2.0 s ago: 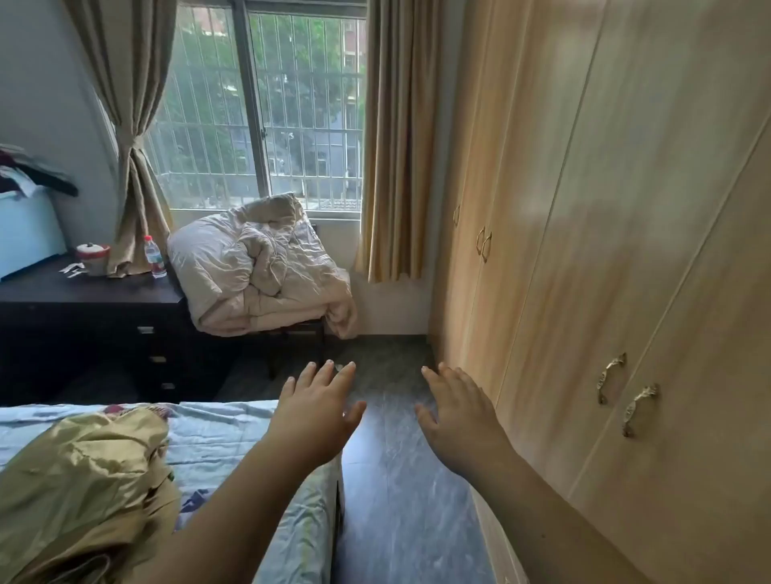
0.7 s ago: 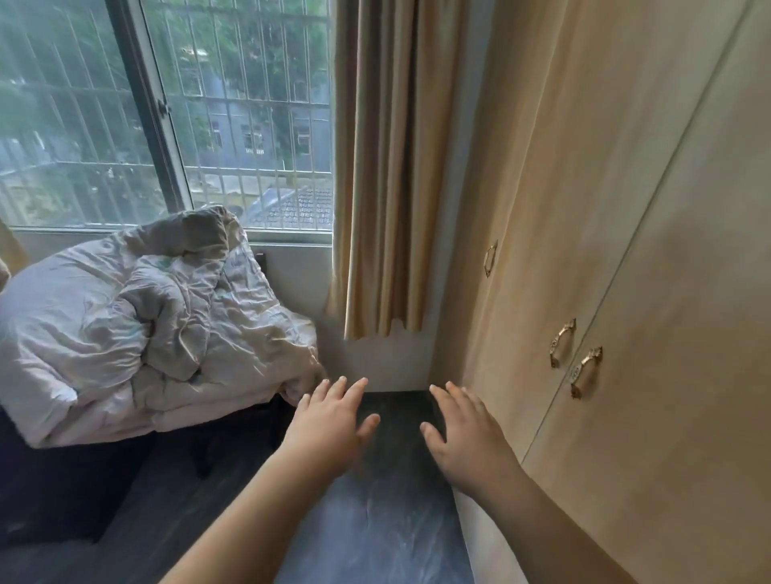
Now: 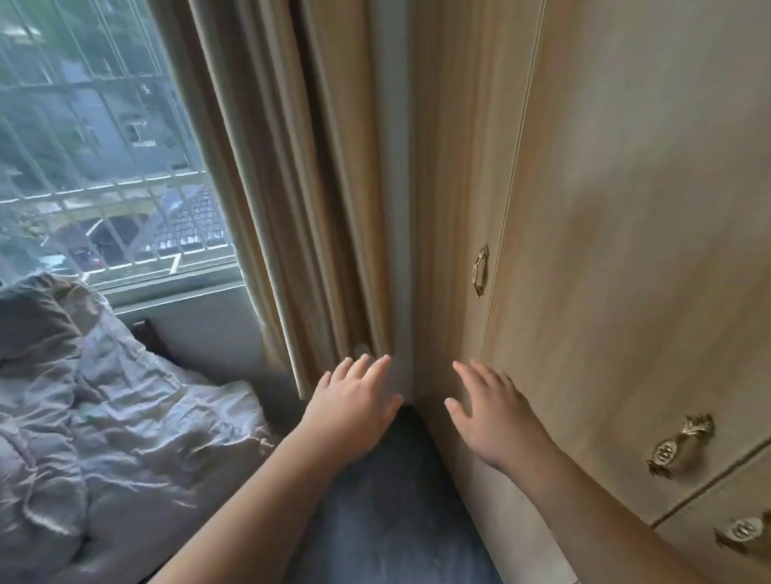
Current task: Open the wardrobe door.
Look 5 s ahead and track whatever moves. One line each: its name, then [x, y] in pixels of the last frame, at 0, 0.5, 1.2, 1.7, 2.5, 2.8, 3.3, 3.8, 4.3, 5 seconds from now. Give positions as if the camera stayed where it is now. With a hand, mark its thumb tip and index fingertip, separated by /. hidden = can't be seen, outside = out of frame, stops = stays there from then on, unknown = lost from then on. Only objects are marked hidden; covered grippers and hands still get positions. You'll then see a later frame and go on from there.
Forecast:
light wooden wardrobe door: [735, 536] [735, 536] [735, 536] hidden hidden hidden outside stops
light wooden wardrobe door: [626, 241] [626, 241] [626, 241] [626, 241] [626, 241] [626, 241] [626, 241] [665, 234] [530, 229] [448, 207]
left hand: [397, 393]/[385, 350] [484, 364]/[489, 330] [631, 490]/[665, 453] outside unknown
right hand: [450, 394]/[459, 357] [498, 391]/[525, 372] [722, 510]/[737, 515] outside unknown

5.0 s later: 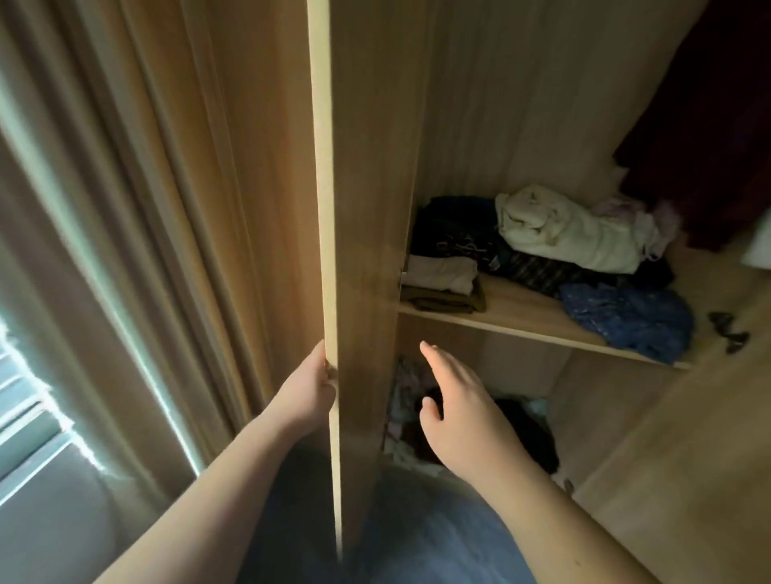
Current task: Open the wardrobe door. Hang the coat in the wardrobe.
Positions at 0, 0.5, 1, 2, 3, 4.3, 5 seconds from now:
left hand: [328, 386]/[331, 358] [454, 538]/[446, 466] outside unknown
right hand: [424, 394]/[424, 337] [583, 581]/[590, 512] outside unknown

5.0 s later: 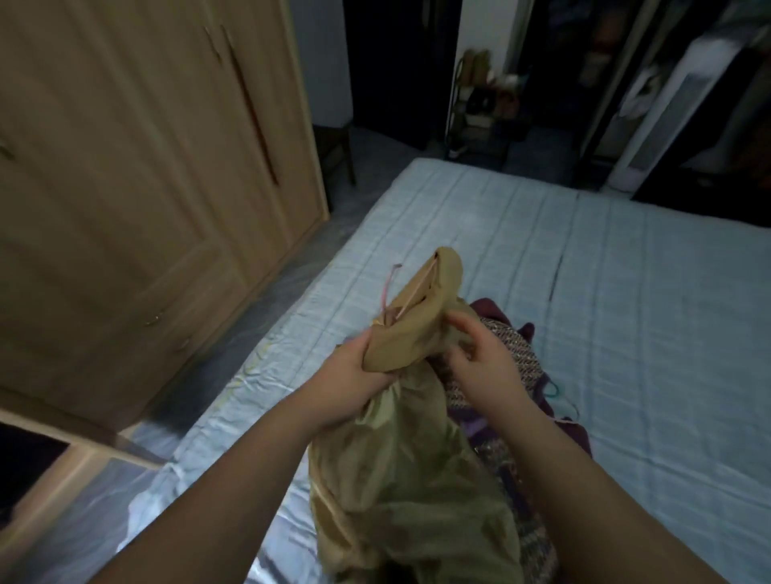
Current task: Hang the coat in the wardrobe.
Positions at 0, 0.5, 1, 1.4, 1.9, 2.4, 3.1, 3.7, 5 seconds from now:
tan satin-lined coat on pink hanger: [404, 446] [354, 436] [269, 456] [158, 510] [73, 515] [249, 519] [169, 492] outside outside
left hand: [407, 368]/[403, 335] [382, 316]/[401, 281] [237, 290]/[239, 279] [107, 270]/[88, 218] [69, 253]/[85, 196] [126, 305]/[195, 266] outside outside unknown
right hand: [447, 343]/[445, 311] [454, 269]/[457, 233] [487, 280]/[478, 270] [518, 233]/[503, 216] [243, 303]/[243, 228] [381, 250]/[380, 254] [563, 185]/[528, 215] [112, 145]/[132, 55] outside

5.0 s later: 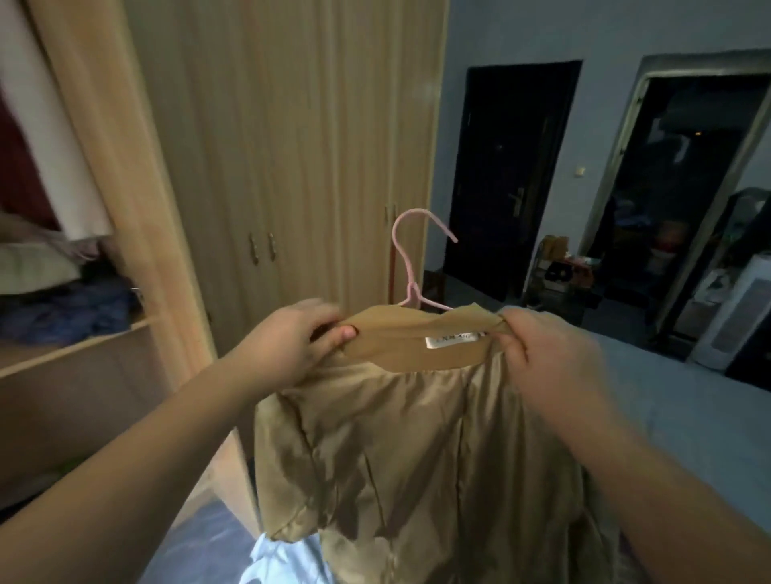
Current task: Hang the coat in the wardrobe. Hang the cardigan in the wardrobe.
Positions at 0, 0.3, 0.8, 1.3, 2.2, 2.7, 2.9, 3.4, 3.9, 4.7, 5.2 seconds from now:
tan satin-lined coat on pink hanger: [428, 470] [297, 480] outside outside outside outside outside outside outside outside outside
left hand: [357, 333]/[339, 337] [219, 294]/[232, 309] outside outside outside outside outside outside outside outside outside
right hand: [504, 329]/[498, 324] [355, 284]/[352, 277] outside outside outside outside outside outside outside [2, 248]/[4, 220] [85, 376]/[96, 341]

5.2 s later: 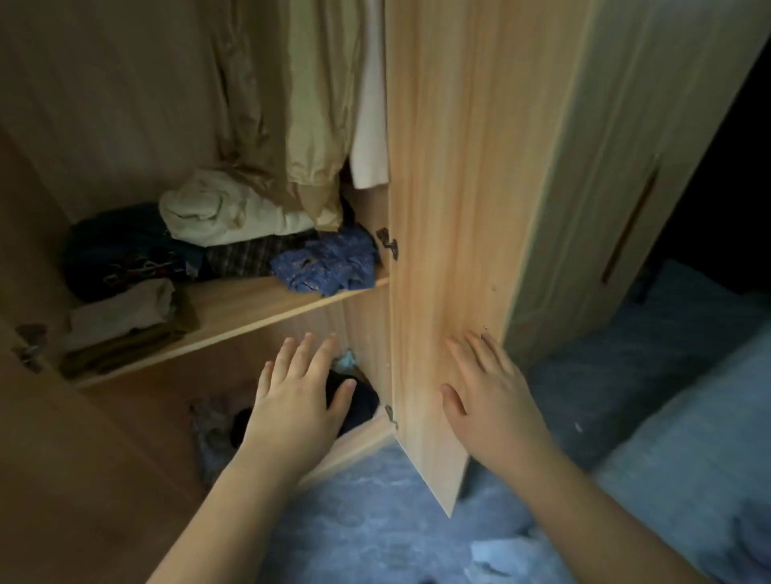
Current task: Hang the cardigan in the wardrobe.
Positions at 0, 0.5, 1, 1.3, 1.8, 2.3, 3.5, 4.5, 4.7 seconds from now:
left hand: [349, 379]/[331, 335] outside outside outside outside outside outside unknown
right hand: [448, 389]/[451, 340] outside outside outside outside outside unknown

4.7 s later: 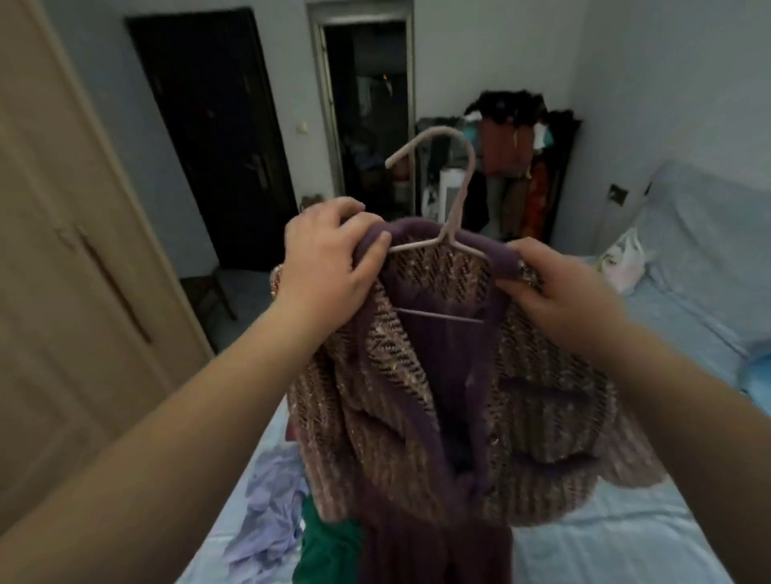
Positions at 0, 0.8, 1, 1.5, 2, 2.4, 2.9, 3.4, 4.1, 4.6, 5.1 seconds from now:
purple-trimmed tweed cardigan on hanger: [446, 373] [339, 519] [268, 535] outside hidden hidden hidden hidden hidden hidden hidden
left hand: [386, 234]/[386, 221] [245, 428]/[245, 424] [120, 436]/[120, 440] unknown
right hand: [499, 283]/[492, 263] [403, 409]/[391, 365] [315, 392]/[309, 362] outside unknown

